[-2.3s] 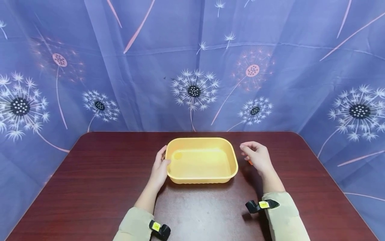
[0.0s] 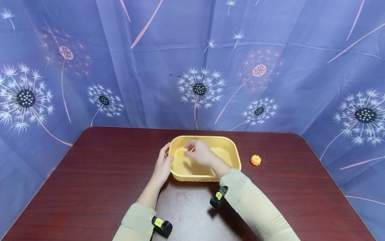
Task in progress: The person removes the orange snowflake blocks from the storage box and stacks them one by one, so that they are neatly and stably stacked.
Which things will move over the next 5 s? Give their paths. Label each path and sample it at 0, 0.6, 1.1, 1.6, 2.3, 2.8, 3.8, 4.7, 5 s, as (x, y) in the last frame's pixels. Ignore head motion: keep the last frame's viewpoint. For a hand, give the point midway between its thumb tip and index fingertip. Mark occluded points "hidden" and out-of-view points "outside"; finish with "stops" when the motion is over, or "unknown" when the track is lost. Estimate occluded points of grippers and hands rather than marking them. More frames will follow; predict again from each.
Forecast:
yellow-orange snowflake block: (181, 153) (181, 153) (181, 153) (181, 152) (180, 156) (181, 158) (181, 156) (187, 148) (190, 148)
right hand: (187, 151) (184, 150) (184, 151) (182, 153) (181, 158) (184, 159) (186, 154) (190, 148) (193, 148)

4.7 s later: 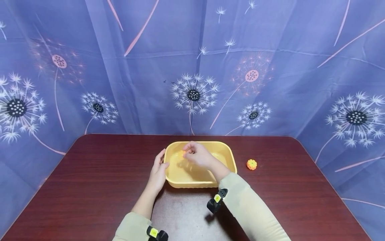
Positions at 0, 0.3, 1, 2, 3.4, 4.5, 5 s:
yellow-orange snowflake block: (182, 154) (185, 153) (194, 152) (209, 148) (231, 148) (249, 152) (253, 158)
right hand: (186, 153) (188, 153) (198, 152) (214, 148) (236, 148) (254, 152) (257, 155)

